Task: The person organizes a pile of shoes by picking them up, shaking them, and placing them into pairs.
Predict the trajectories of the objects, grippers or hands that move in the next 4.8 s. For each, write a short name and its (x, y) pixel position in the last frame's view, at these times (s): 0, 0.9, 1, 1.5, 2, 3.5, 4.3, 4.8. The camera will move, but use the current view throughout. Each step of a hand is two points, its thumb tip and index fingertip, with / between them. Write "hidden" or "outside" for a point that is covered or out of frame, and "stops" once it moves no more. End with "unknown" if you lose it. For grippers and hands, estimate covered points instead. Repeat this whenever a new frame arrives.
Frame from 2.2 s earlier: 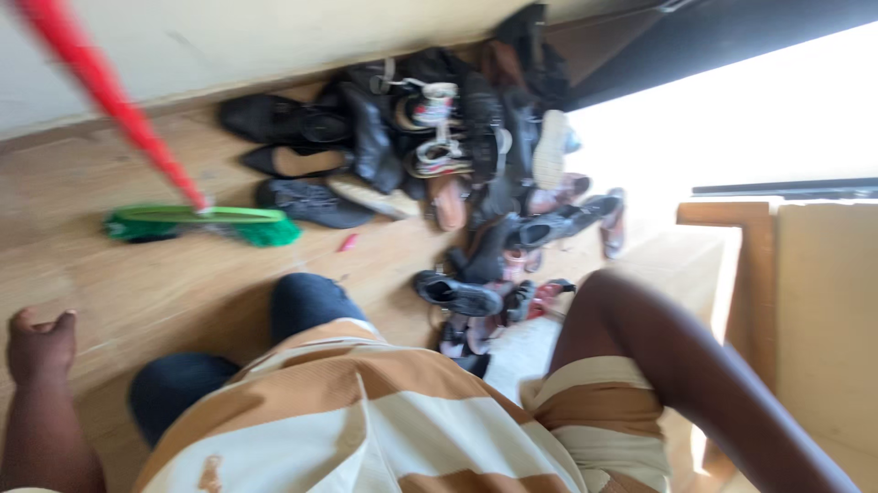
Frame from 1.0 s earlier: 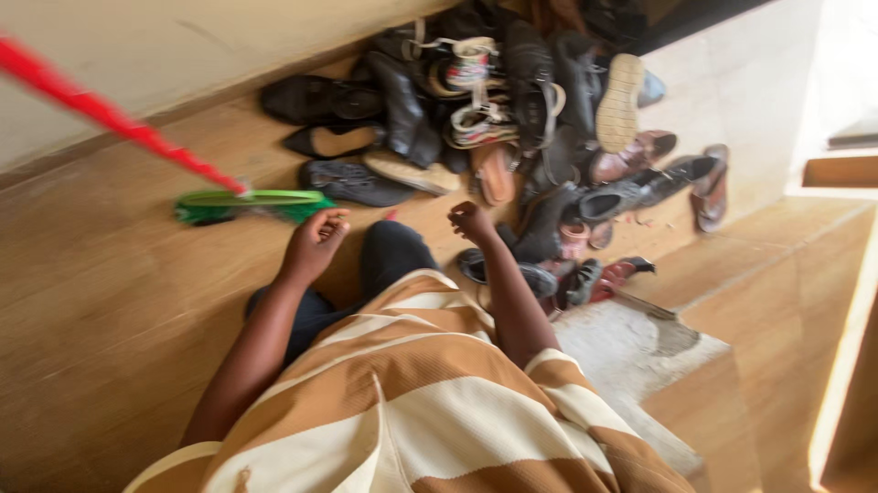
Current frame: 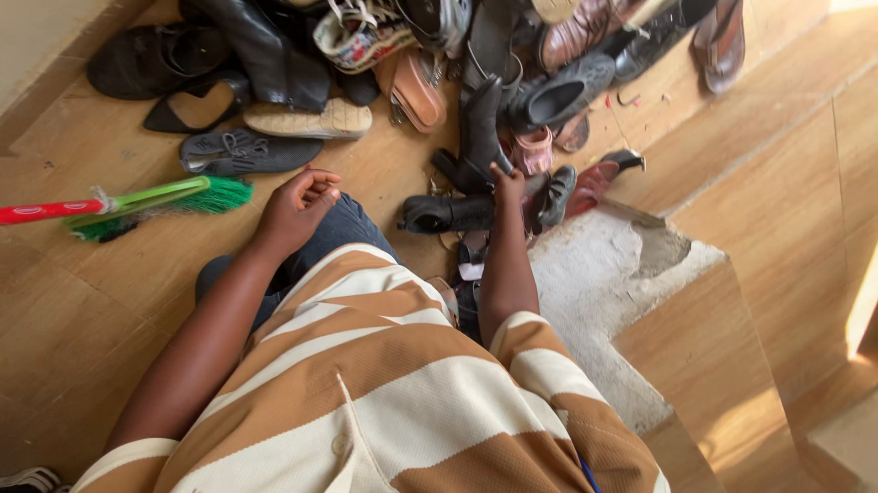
black heeled ankle boot: (479, 137) (385, 137) (385, 137) (385, 137) (385, 137) (385, 137) (394, 134) (497, 145)
black heeled ankle boot: (272, 58) (272, 58) (272, 58) (207, 64) (248, 72) (239, 94) (234, 100) (155, 124)
left hand: (335, 193)/(337, 181) (305, 196)/(303, 184) (288, 218)/(283, 202) (206, 265)/(201, 246) (242, 216)/(235, 200) (280, 146)/(257, 131) (306, 188)/(274, 166) (234, 182)/(225, 156)
right hand: (488, 150)/(498, 158) (359, 155)/(371, 127) (326, 158)/(326, 129) (297, 102)/(293, 110) (370, 91)/(357, 108) (331, 198)/(293, 158) (376, 221)/(384, 198) (516, 162)/(518, 157)

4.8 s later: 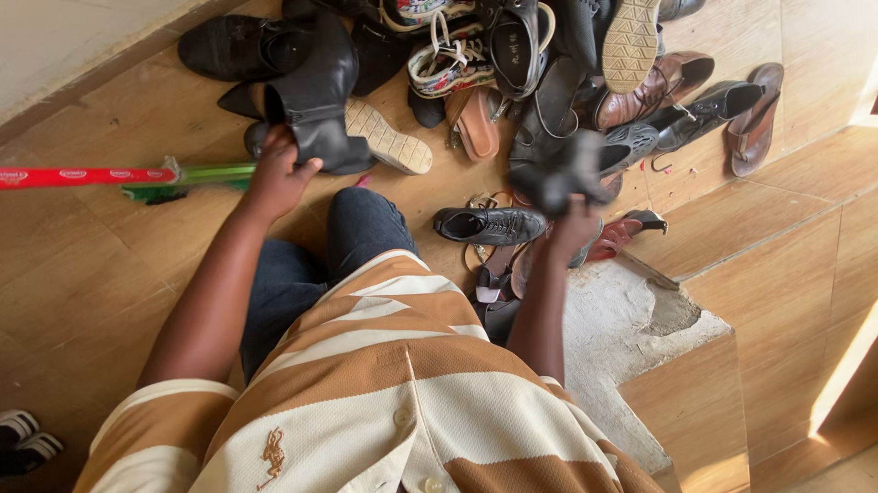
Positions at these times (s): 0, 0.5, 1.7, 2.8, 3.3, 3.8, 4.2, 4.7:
black heeled ankle boot: (565, 174) (416, 56) (441, 105) (378, 153) (391, 139) (451, 171) (418, 138) (493, 86)
black heeled ankle boot: (320, 99) (365, 108) (327, 138) (322, 170) (321, 161) (373, 178) (261, 112) (279, 116)
left hand: (319, 161)/(315, 135) (388, 136)/(373, 141) (376, 179)/(363, 176) (389, 208)/(376, 168) (419, 231)/(412, 209) (298, 144)/(282, 95) (268, 109)/(294, 94) (284, 137)/(304, 104)
right hand: (577, 192)/(578, 188) (438, 151)/(435, 130) (432, 150)/(427, 115) (415, 177)/(423, 136) (417, 149)/(401, 145) (433, 158)/(404, 141) (433, 157)/(437, 132) (521, 168)/(488, 137)

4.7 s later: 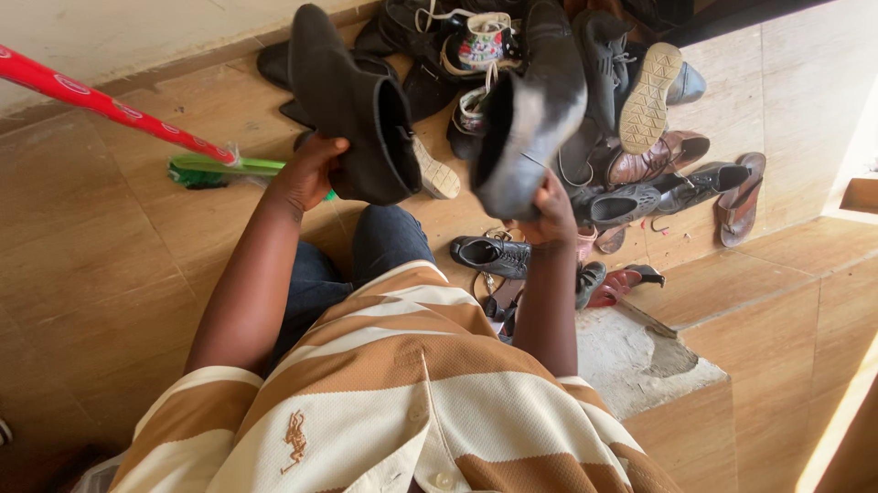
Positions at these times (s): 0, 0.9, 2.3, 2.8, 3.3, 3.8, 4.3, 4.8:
black heeled ankle boot: (532, 116) (519, 107) (507, 100) (684, 185) (584, 127) (610, 143) (528, 148) (526, 150)
black heeled ankle boot: (350, 112) (428, 86) (463, 100) (339, 110) (350, 114) (342, 102) (366, 134) (358, 134)
left hand: (336, 138)/(353, 115) (423, 154)/(402, 94) (436, 196)/(437, 180) (247, 107)/(264, 114) (324, 115)/(316, 126) (377, 113)/(346, 119) (347, 90)/(343, 120) (288, 104)/(306, 115)
right hand: (545, 191)/(515, 164) (523, 149)/(546, 130) (527, 164)/(544, 156) (731, 222)/(733, 225) (576, 142)/(598, 135) (574, 162)/(590, 162) (596, 160)/(601, 154) (593, 151)/(589, 152)

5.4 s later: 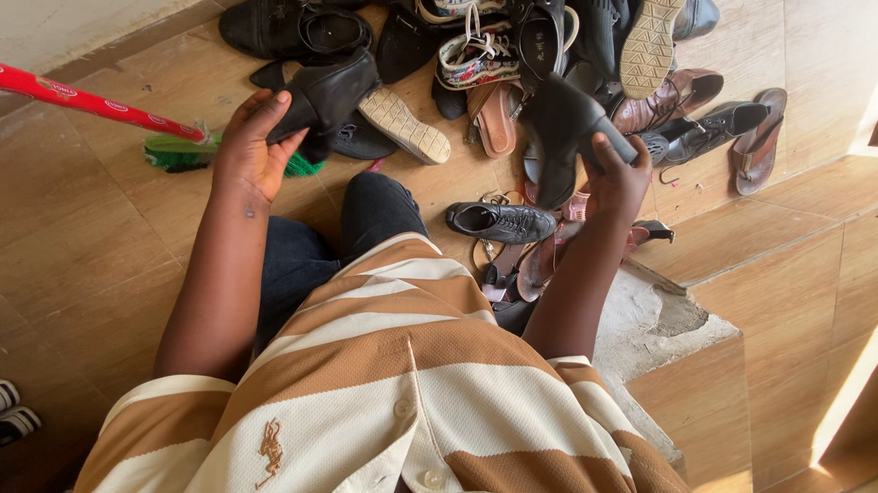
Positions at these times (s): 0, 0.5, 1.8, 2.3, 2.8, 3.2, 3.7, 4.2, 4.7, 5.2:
black heeled ankle boot: (567, 134) (529, 161) (560, 92) (507, 97) (581, 114) (562, 135) (529, 115) (364, 149) (76, 450) (68, 426)
black heeled ankle boot: (327, 99) (357, 148) (256, 52) (340, 59) (342, 87) (304, 90) (336, 93) (305, 165) (207, 305) (231, 355)
left hand: (281, 97)/(269, 92) (348, 188)/(317, 142) (283, 87)/(232, 50) (338, 118)/(303, 29) (309, 127)/(348, 85) (305, 121)/(334, 113) (344, 125)/(374, 109) (302, 212)/(276, 159) (243, 318)/(188, 309) (251, 363)/(236, 364)
right hand: (608, 138)/(635, 133) (536, 190)/(556, 166) (520, 136)/(522, 119) (492, 168)/(516, 127) (579, 158)/(594, 131) (570, 143)/(572, 140) (500, 142)/(502, 127) (512, 143)/(483, 112) (360, 247)/(320, 222) (245, 292)/(229, 269)

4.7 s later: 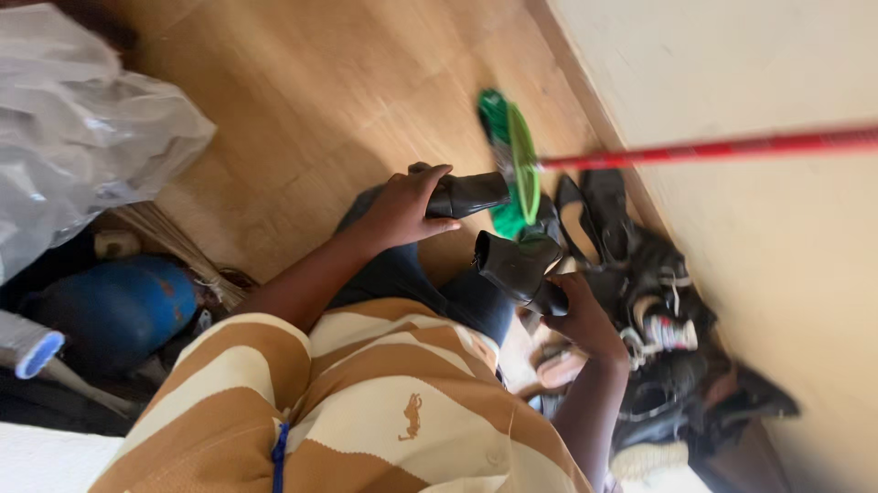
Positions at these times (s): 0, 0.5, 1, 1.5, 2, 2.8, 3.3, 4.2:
black heeled ankle boot: (521, 270) (337, 89) outside outside outside (281, 34) outside hidden
black heeled ankle boot: (460, 193) (321, 158) (350, 120) (341, 129) (307, 72) (309, 98) outside hidden
left hand: (453, 230)/(447, 171) (326, 189)/(303, 159) (368, 152)/(339, 132) (349, 152)/(346, 147) (337, 112)/(320, 96) (357, 119)/(329, 129) outside (422, 260)/(422, 239)
right hand: (539, 322)/(548, 282) (415, 178)/(436, 159) (386, 160)/(399, 126) (382, 143)/(381, 114) (470, 15)/outside outside outside (411, 65)/(432, 35)

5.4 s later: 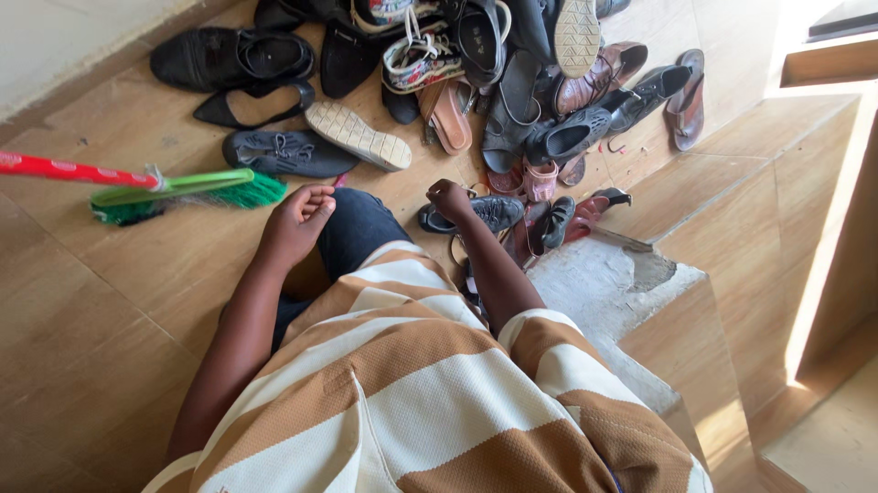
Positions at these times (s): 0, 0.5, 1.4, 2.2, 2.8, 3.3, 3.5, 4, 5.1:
colorful patterned high-top sneaker: (421, 63) (425, 47) (281, 87) (277, 127) (267, 183) (276, 161) (310, 128) outside (369, 36)
colorful patterned high-top sneaker: (387, 11) (387, 11) (387, 11) (407, 119) (378, 138) (414, 134) (431, 141) (656, 83) (417, 54)
left hand: (332, 205)/(332, 193) (325, 200)/(326, 189) (231, 129)/(269, 119) (221, 159)/(262, 150) (212, 203)/(253, 190) (218, 179)/(253, 163) (291, 153)/(270, 133) (285, 68)/(157, 1) (314, 13)/outside
right hand: (422, 193)/(428, 188) (395, 91)/(396, 64) (357, 121)/(359, 135) (430, 164)/(425, 163) (393, 140)/(383, 149) (444, 154)/(412, 149) (460, 187)/(476, 135) (560, 109)/(625, 103) (482, 81)/(516, 38)

